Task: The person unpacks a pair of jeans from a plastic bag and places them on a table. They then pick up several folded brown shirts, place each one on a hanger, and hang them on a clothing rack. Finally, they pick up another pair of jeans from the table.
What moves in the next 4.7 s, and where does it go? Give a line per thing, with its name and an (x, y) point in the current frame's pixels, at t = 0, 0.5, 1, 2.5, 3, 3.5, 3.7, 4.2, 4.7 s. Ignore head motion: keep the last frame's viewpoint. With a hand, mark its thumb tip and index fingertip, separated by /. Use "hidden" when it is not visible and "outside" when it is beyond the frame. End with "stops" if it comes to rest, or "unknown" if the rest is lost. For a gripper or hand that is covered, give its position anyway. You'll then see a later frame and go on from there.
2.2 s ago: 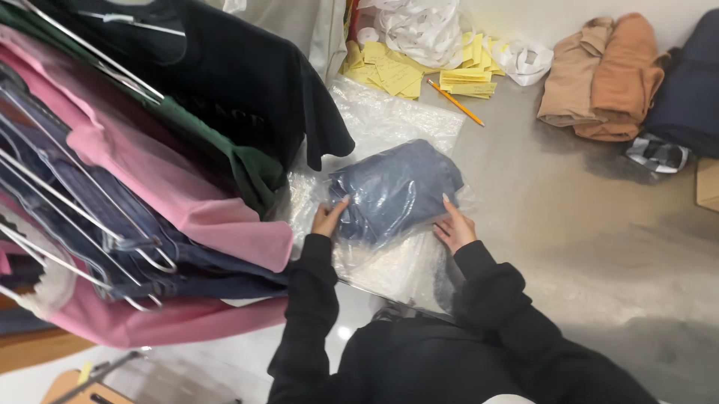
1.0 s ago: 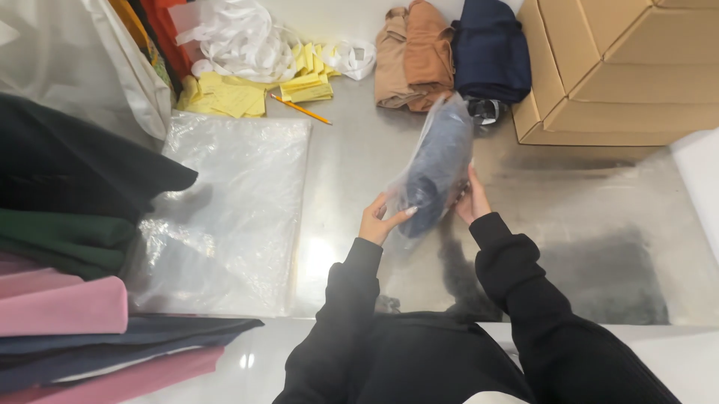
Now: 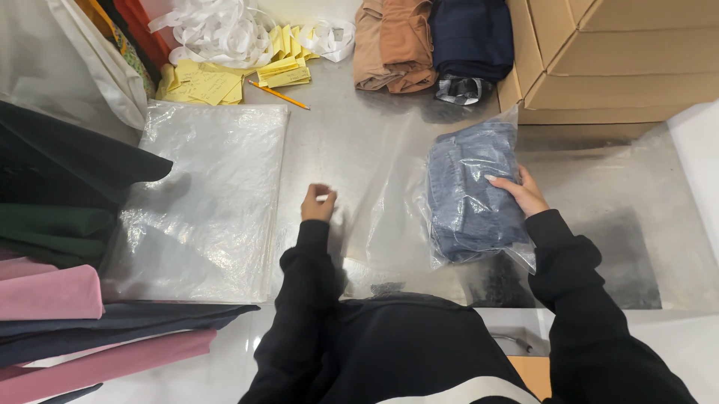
folded blue jeans: (474, 193) (467, 191) (468, 189) (416, 171) (380, 160) (336, 158) (334, 161) (323, 174) (340, 180)
clear plastic bag: (440, 193) (435, 192) (424, 190) (397, 174) (426, 158) (431, 163) (434, 162) (426, 168) (445, 190)
left hand: (338, 195)/(329, 188) (345, 188)/(342, 184) (344, 175)/(356, 178) (404, 171)/(413, 169) (372, 155)/(363, 161) (332, 156)/(311, 161) (325, 156)/(307, 163) (315, 170)/(298, 176) (338, 178)/(317, 162)
right hand: (485, 179)/(501, 161) (487, 173)/(495, 165) (506, 163)/(511, 173) (487, 139)/(485, 137) (516, 142)/(500, 148) (539, 146)/(518, 154) (530, 145)/(515, 159) (520, 145)/(520, 148) (390, 128)/(390, 100)

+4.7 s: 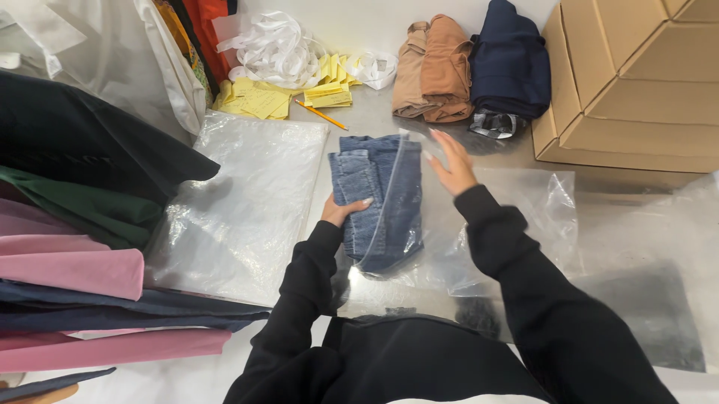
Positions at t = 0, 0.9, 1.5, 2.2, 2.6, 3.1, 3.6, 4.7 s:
folded blue jeans: (379, 202) (381, 205) (356, 197) (420, 115) (513, 51) (529, 36) (528, 92) (528, 92)
clear plastic bag: (477, 222) (478, 224) (485, 219) (464, 233) (464, 233) (464, 233) (464, 233) (461, 216)
left hand: (375, 199)/(355, 182) (377, 195)/(365, 146) (327, 194)/(293, 173) (383, 101)/(355, 81) (484, 78)/(462, 72) (515, 87)/(511, 63) (502, 103)/(493, 77) (366, 189)/(362, 190)
right hand: (428, 157)/(431, 132) (417, 141)/(418, 143) (432, 159)/(434, 157) (479, 129)/(454, 135) (541, 90)/(534, 91) (557, 60)/(529, 88) (557, 111)/(544, 122) (562, 217)/(571, 221)

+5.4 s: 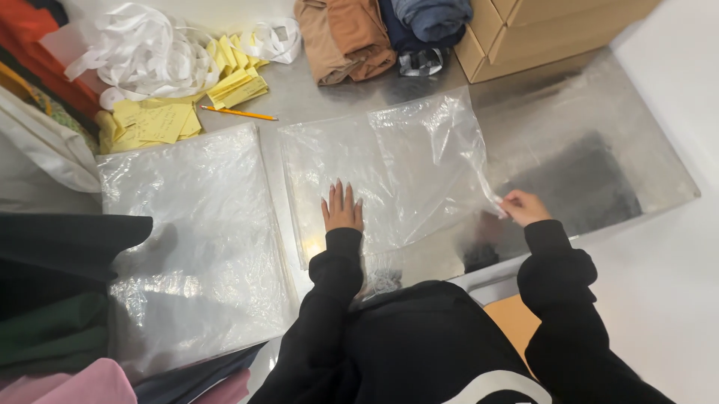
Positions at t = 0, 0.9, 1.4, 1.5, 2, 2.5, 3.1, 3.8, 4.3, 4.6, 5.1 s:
left hand: (361, 200)/(349, 184) (363, 201)/(351, 186) (353, 206)/(343, 190) (352, 206)/(341, 190) (437, 219)/(430, 194) (332, 217)/(316, 203) (354, 194)/(345, 181) (393, 187)/(382, 167) (344, 144)/(330, 128) (327, 135)/(310, 123) (327, 137)/(311, 126)
right hand: (498, 202)/(500, 202) (522, 220)/(527, 219) (388, 211)/(384, 190) (429, 201)/(427, 179) (474, 195)/(485, 174) (479, 191)/(496, 172) (370, 195)/(357, 177) (456, 149)/(463, 129) (455, 143)/(462, 123) (400, 146)/(399, 126) (438, 110)/(449, 89)

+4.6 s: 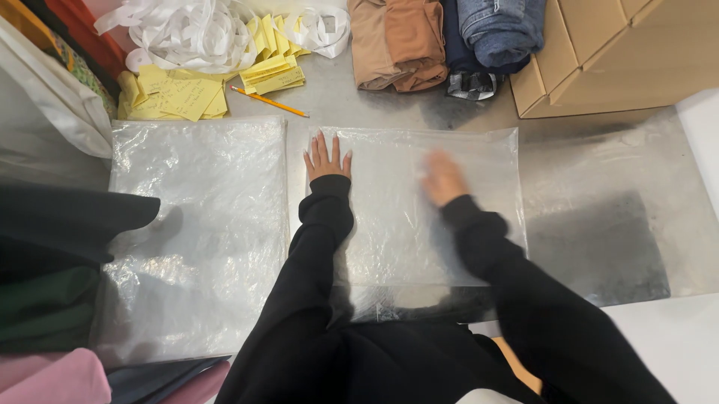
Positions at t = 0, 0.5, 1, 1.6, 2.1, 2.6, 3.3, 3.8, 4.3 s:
clear plastic bag: (413, 206) (413, 206) (413, 206) (413, 206) (413, 206) (410, 209) (430, 282) (401, 309) (374, 300)
left hand: (351, 153)/(336, 136) (351, 156)/(336, 140) (352, 155)/(338, 139) (398, 227)/(389, 200) (331, 255)/(309, 236) (316, 246)/(305, 247) (379, 365)/(376, 360) (324, 367)/(310, 349) (266, 305)/(252, 292)
right hand: (425, 178)/(429, 156) (474, 149)/(490, 128) (429, 194)/(435, 168) (411, 245)/(415, 221) (465, 259)/(478, 238) (470, 263)/(483, 241) (443, 285)/(488, 241) (436, 290)/(443, 279) (404, 238)/(405, 214)

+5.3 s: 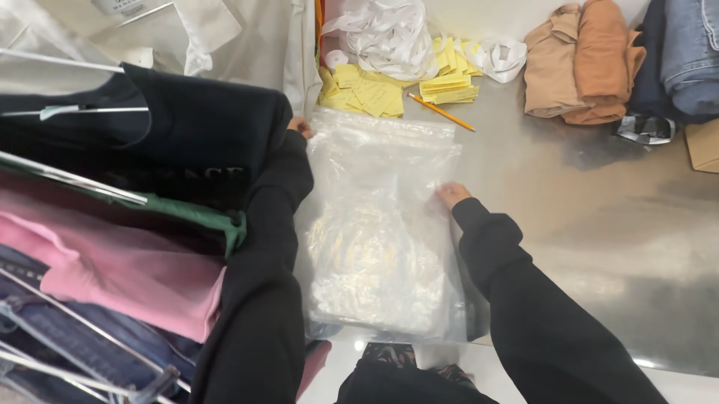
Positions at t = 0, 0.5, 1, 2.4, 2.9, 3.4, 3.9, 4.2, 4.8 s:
clear plastic bag: (382, 224) (378, 226) (383, 227) (364, 226) stops
left hand: (318, 131)/(315, 126) (320, 125)/(319, 119) (325, 133)/(322, 124) (324, 189)/(325, 158) (369, 236)/(366, 220) (320, 250)/(305, 231) (344, 274)/(339, 252) (353, 263)/(344, 246) (494, 294)/(488, 281)
right hand: (435, 191)/(438, 190) (434, 190)/(436, 190) (447, 188)/(445, 199) (415, 162)/(432, 145) (373, 235)/(371, 213) (402, 238)/(412, 214) (384, 288)/(389, 258) (438, 278)/(434, 256) (629, 325)/(619, 311)

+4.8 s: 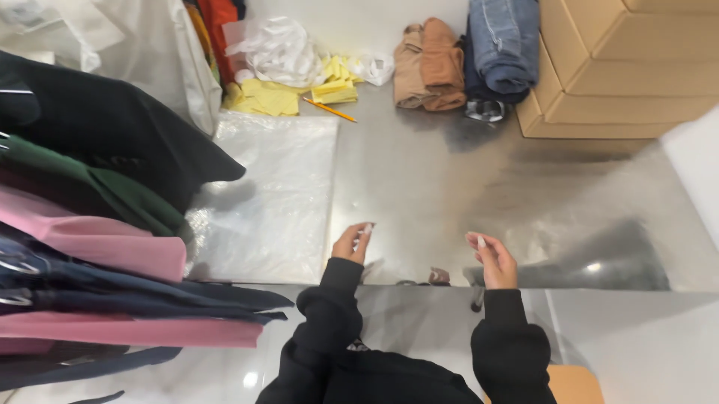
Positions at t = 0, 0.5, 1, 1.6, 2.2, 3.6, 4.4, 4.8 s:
folded rust-brown shirt: (442, 56) (442, 56) (442, 56) (442, 56) (436, 58) (402, 136) (413, 191) (392, 286)
left hand: (369, 230)/(369, 224) (379, 191)/(387, 191) (380, 169)/(387, 171) (357, 156)/(358, 157) (370, 126)/(370, 134) (399, 116)/(374, 127) (369, 171)/(396, 170) (349, 233)/(381, 231)
right hand: (478, 242)/(473, 235) (483, 214)/(475, 210) (472, 192)/(466, 195) (480, 150)/(471, 163) (439, 80)/(433, 104) (448, 170)/(439, 153) (444, 182)/(465, 160) (392, 274)/(389, 249)

